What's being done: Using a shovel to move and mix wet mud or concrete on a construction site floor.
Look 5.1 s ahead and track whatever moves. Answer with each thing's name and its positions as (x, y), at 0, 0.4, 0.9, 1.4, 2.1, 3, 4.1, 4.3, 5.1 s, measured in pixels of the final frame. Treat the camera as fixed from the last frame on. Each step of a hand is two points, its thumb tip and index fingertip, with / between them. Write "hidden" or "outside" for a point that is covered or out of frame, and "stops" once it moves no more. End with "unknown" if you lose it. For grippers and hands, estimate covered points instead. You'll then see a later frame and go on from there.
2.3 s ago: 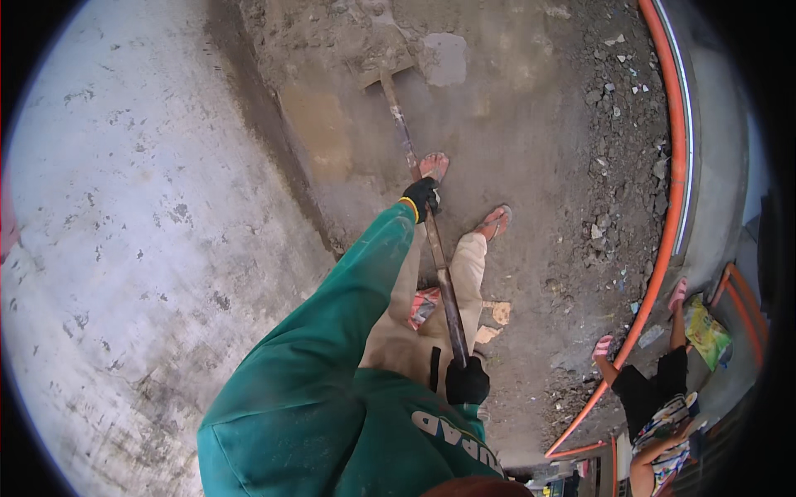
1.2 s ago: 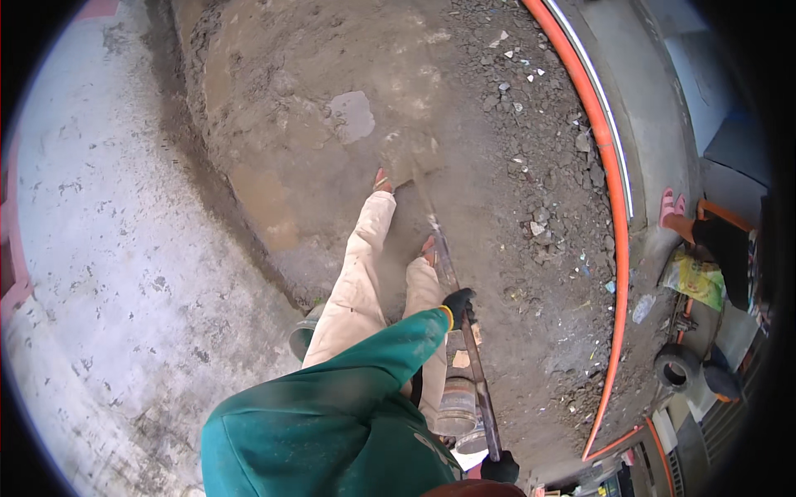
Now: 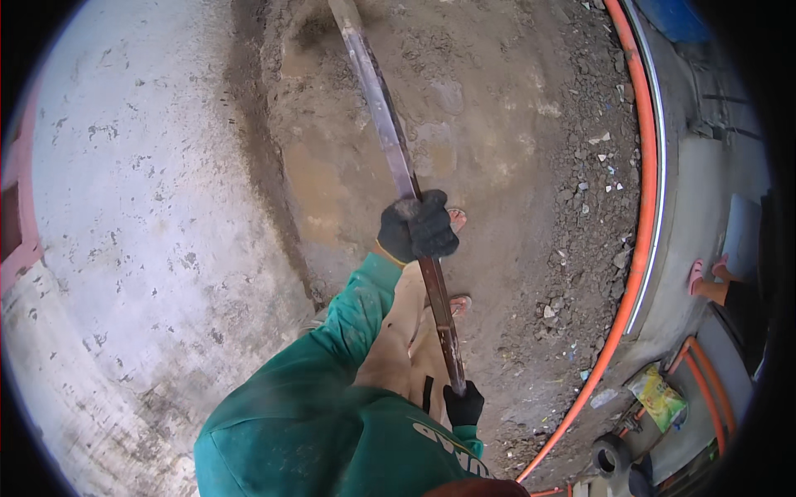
long-handled shovel: (398, 162) (497, 245) (479, 268) (452, 268) (529, 256) hidden hidden hidden hidden
left hand: (415, 203)/(424, 217) (486, 308)/(483, 303) outside outside (352, 283)/(355, 288) (518, 86)/(520, 107) outside outside unknown
right hand: (450, 385)/(459, 386) (484, 411)/(490, 411) (505, 392)/(516, 378) (504, 410)/(525, 398) (623, 359)/(661, 336) unknown

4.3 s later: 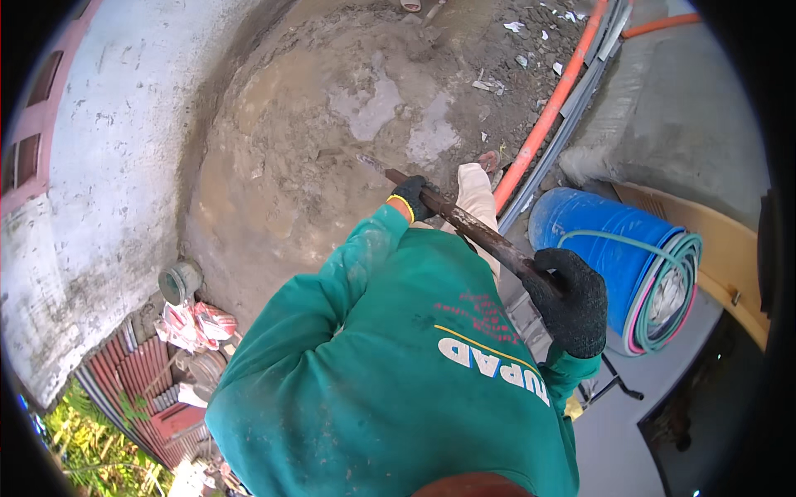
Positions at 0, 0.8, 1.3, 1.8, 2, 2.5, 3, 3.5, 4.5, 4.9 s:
long-handled shovel: (438, 204) (472, 96) (488, 82) (512, 67) (519, 56) (586, 55) (534, 60) (506, 73) (578, 62) (527, 72)
left hand: (423, 179)/(427, 181) (451, 101)/(454, 105) (459, 87)/(466, 92) (503, 83)/(503, 88) (500, 50)/(510, 51) (582, 49)/(586, 52) (515, 58)/(520, 60) (482, 79)/(485, 81) (577, 57)/(582, 60) (505, 69)/(508, 72)
right hand: (524, 281)/(538, 265) (553, 93)/(558, 86) (577, 89)/(567, 72) (617, 74)/(617, 71) (648, 75)/(649, 74) (697, 74)/(699, 71) (639, 72)/(642, 71) (621, 79)/(623, 77) (684, 62)/(686, 60) (628, 74)/(632, 72)

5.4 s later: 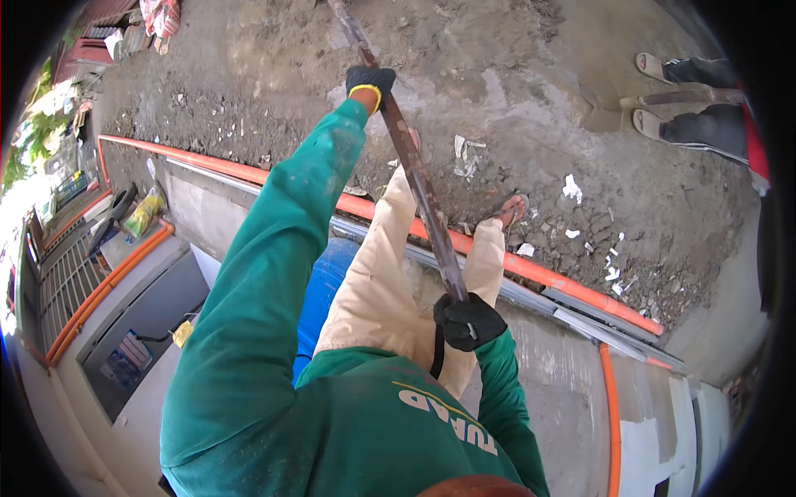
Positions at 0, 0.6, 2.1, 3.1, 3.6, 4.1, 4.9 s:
long-handled shovel: (386, 106) (470, 246) (496, 223) (473, 166) (382, 83) (511, 234) (513, 155)
left hand: (380, 76)/(373, 83) (488, 244)/(482, 251) (498, 206)/(501, 208) (483, 147)/(479, 153) (373, 52)/(367, 59) (524, 243)/(521, 245) (521, 145)/(518, 150)
right hand: (444, 313)/(445, 317) (515, 427)/(519, 430) (516, 406)/(520, 411) (484, 360)/(491, 363) (462, 282)/(462, 285) (510, 423)/(514, 427) (508, 335)/(513, 339)

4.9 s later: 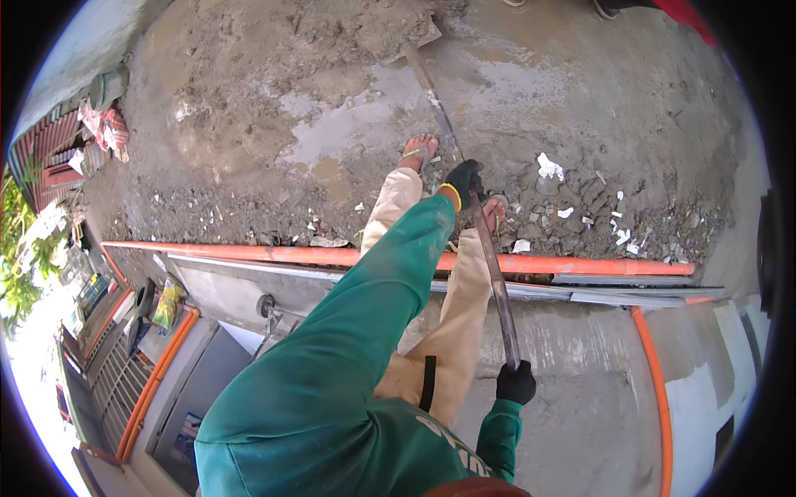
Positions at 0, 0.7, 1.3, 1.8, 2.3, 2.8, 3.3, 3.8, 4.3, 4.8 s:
long-handled shovel: (466, 176) (311, 168) (495, 277) (408, 194) (331, 200) (257, 169) (401, 269) (324, 216) (248, 187) (331, 219)
left hand: (474, 158)/(472, 166) (304, 122)/(295, 130) (511, 270)/(509, 277) (416, 167)/(414, 174) (342, 170)/(344, 176) (264, 151)/(273, 151) (408, 252)/(407, 262) (328, 186)/(329, 192) (263, 156)/(262, 163) (348, 212)/(351, 216)
right hand: (510, 362)/(516, 364) (436, 341)/(434, 340) (566, 445)/(570, 446) (489, 359)/(495, 361) (430, 376)/(438, 379) (410, 347)/(420, 345) (511, 423)/(519, 426) (414, 341)/(423, 344) (347, 353)/(356, 358) (461, 388)/(472, 387)

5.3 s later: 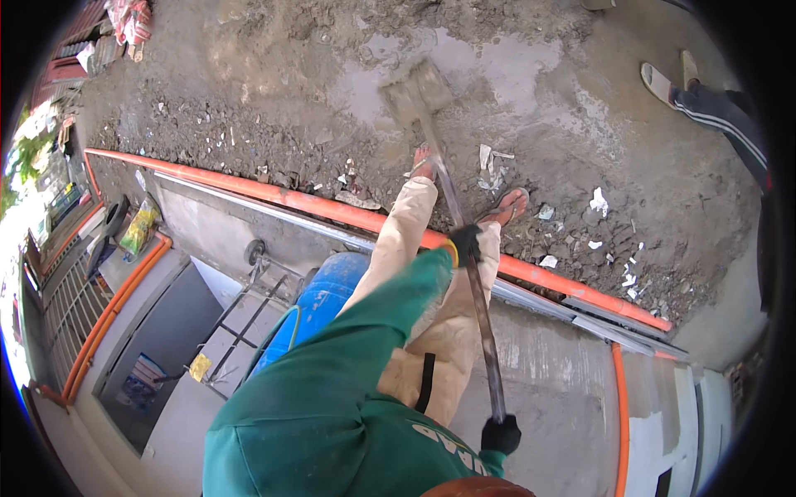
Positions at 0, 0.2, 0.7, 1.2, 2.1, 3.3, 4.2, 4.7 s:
long-handled shovel: (461, 234) (435, 161) (365, 137) (390, 141) (423, 177) (361, 294) (106, 94) (71, 129)
left hand: (478, 226)/(471, 234) (445, 135)/(447, 142) (367, 92)/(364, 99) (451, 173)/(447, 184) (471, 179)/(467, 181) unknown
right hand: (495, 418)/(500, 421) (481, 340)/(486, 345) (434, 343)/(442, 346) (501, 361)/(510, 358) (538, 354)/(545, 354) (546, 442)/(583, 417) unknown

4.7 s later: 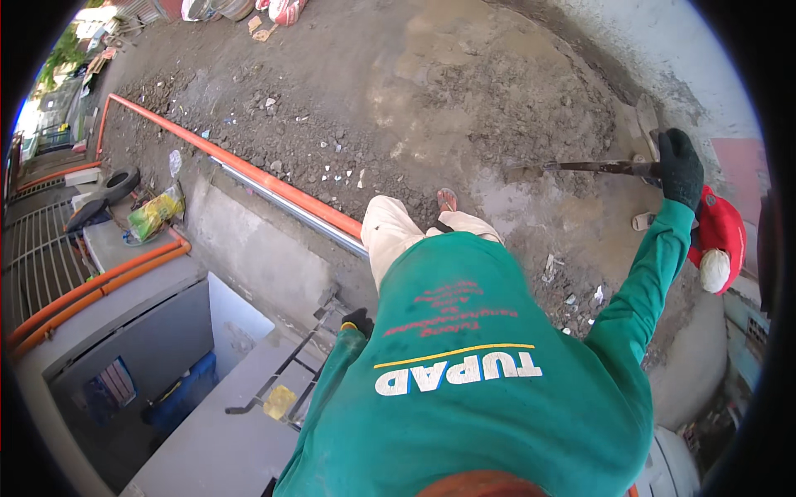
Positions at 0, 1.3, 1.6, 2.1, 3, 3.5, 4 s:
long-handled shovel: (591, 166) (504, 234) (460, 214) (412, 156) (364, 165) (350, 195) (386, 178)
left hand: (378, 324)/(373, 315) (305, 176)/(304, 175) (326, 114)/(325, 118) (379, 122)/(385, 117) (383, 163)/(378, 163) (361, 200)/(355, 199) (401, 179)/(396, 177)
right hand: (660, 129)/(670, 126) (505, 338)/(520, 332) (407, 279)/(420, 282) (325, 215)/(326, 217) (236, 240)/(248, 240) (229, 266)/(228, 273) (283, 240)/(281, 245)

